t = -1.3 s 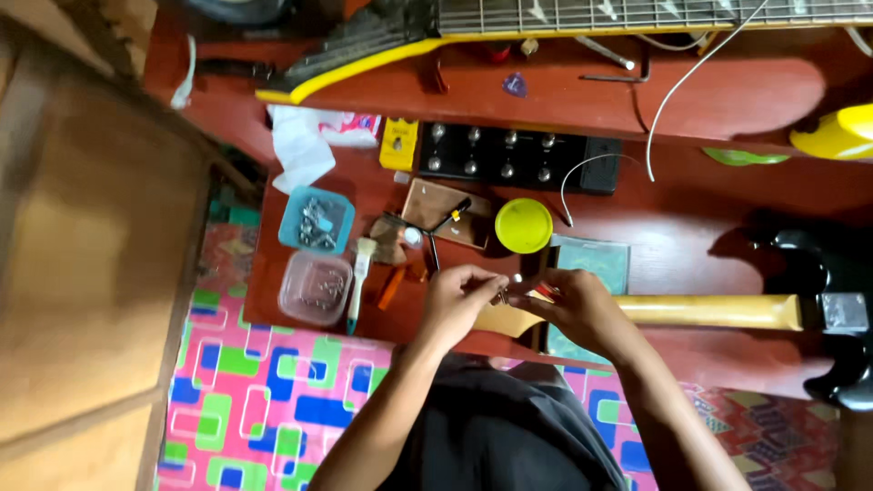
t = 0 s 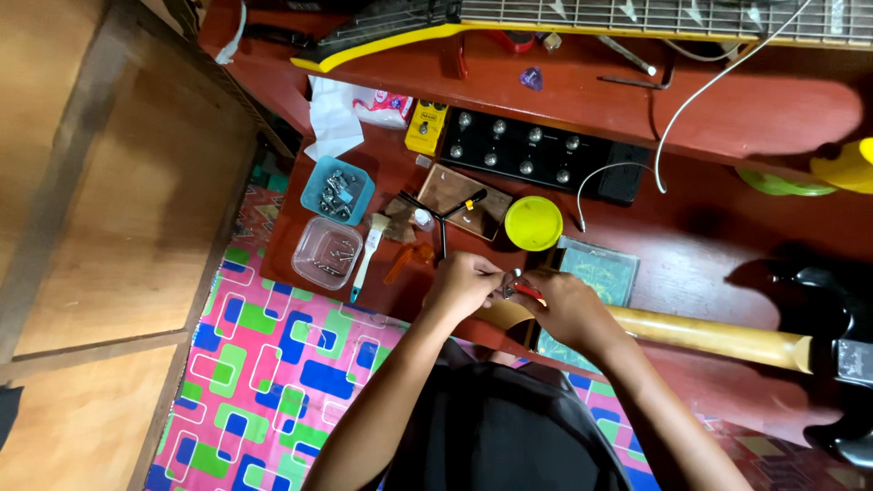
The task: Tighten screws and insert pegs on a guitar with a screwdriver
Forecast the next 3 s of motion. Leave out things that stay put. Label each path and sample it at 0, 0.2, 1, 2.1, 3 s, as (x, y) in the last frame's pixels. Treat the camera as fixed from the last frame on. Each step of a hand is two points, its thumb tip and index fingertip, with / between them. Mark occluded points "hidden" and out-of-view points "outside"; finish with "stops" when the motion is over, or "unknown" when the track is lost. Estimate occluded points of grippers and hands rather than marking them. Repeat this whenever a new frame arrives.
red-handled screwdriver: (529, 292) (528, 290) (524, 292) (569, 302) (549, 299)
left hand: (505, 280)/(505, 273) (503, 280)/(503, 273) (509, 272)/(506, 273) (504, 298)/(503, 271) (483, 350)/(499, 314)
right hand: (515, 298)/(519, 289) (519, 297)/(521, 289) (503, 307)/(513, 289) (545, 306)/(557, 303) (544, 292)/(516, 288)

